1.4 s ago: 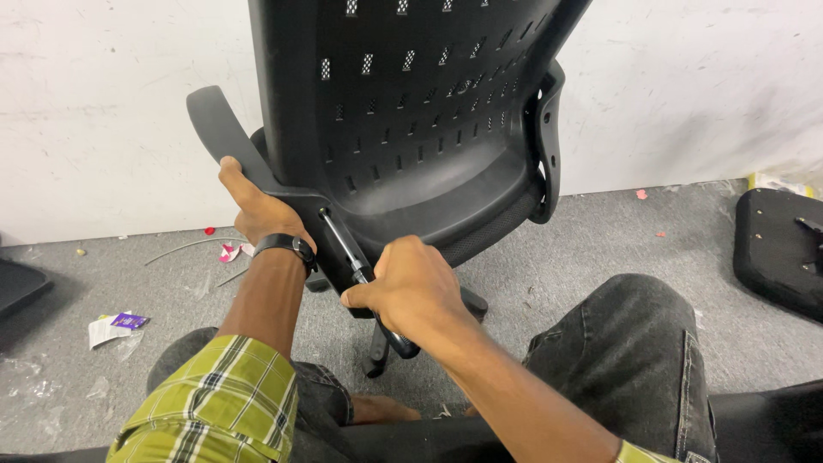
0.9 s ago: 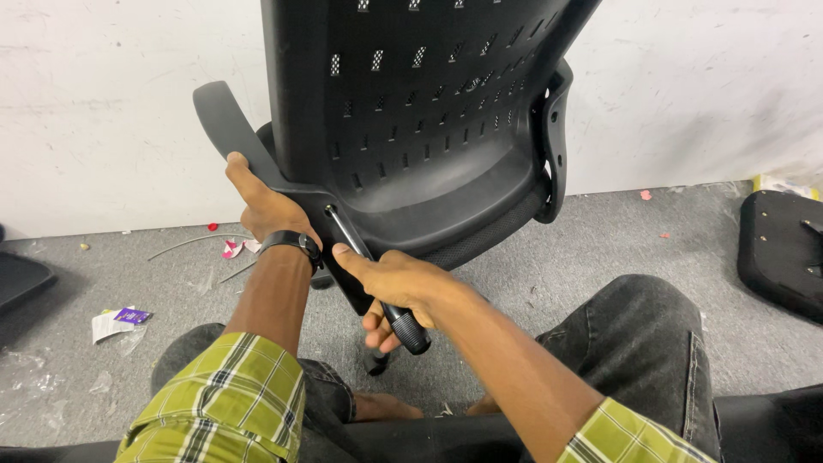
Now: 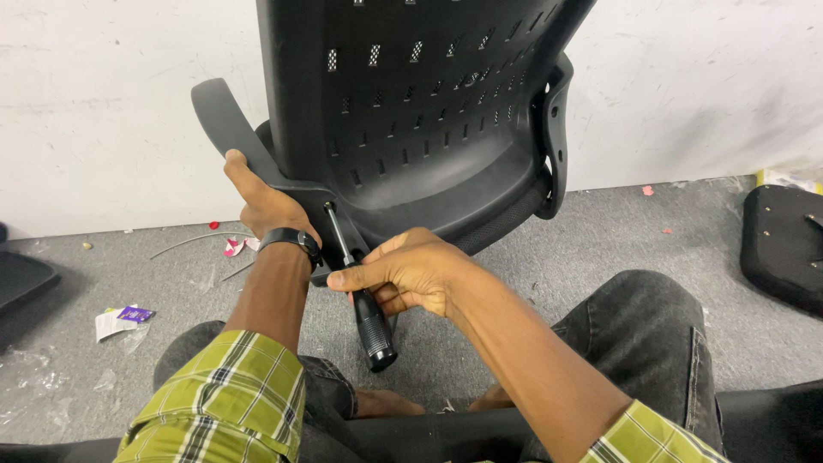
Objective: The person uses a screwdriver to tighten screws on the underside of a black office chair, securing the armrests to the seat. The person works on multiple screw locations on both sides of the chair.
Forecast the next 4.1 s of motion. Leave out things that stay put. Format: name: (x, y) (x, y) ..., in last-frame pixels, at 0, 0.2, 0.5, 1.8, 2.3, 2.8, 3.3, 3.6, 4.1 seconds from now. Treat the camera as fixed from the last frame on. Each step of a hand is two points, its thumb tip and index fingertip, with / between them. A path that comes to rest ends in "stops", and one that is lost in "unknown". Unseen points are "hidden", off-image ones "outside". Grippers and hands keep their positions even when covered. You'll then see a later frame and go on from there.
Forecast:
black-handled screwdriver: (359, 289) (367, 279) (367, 286) (363, 290) (374, 279) (381, 270) (378, 274) (377, 259) (354, 265)
left hand: (230, 150)/(273, 167) (231, 151)/(274, 165) (232, 150)/(275, 166) (232, 151)/(272, 167) (231, 151)/(267, 173) (232, 153)/(261, 182) (228, 153)/(262, 179) (230, 153)/(267, 171) (230, 146)/(270, 176)
right hand: (338, 280)/(354, 279) (319, 276)/(345, 281) (326, 264)/(351, 309) (379, 291)/(350, 317) (366, 301)/(381, 308) (404, 257)/(391, 309) (386, 265)/(384, 315) (381, 281)/(413, 322) (382, 277)/(332, 291)

